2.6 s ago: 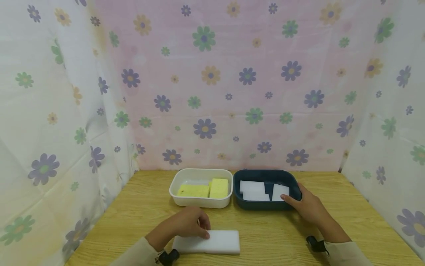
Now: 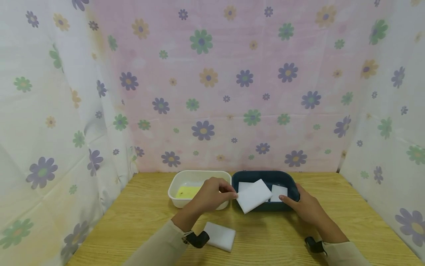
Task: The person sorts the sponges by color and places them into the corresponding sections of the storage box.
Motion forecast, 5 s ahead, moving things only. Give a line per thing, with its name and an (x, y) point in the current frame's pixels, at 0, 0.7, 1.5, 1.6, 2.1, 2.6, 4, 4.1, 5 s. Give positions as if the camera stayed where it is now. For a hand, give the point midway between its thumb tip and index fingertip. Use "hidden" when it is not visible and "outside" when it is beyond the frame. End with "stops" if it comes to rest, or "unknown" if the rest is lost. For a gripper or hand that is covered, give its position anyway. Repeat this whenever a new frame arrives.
white rectangular sponge: (254, 196) (256, 181) (248, 185) (248, 185) (249, 187) stops
left hand: (233, 196) (238, 184) (238, 185) (238, 186) (240, 190) (238, 187) (222, 217) (221, 220) (215, 230)

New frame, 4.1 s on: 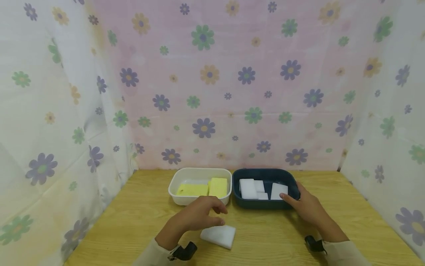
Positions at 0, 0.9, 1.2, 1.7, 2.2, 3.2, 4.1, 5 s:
white rectangular sponge: (218, 235) (218, 234) (219, 233) (221, 234) (225, 232) (232, 212) (241, 193) (254, 183)
left hand: (222, 218) (216, 228) (217, 229) (217, 230) (222, 225) (226, 205) (235, 188) (245, 179)

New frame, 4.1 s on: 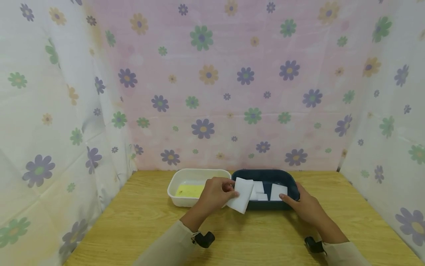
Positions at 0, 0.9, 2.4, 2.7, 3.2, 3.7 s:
white rectangular sponge: (240, 194) (253, 184) (266, 187) stops
left hand: (234, 189) (245, 180) (255, 185) stops

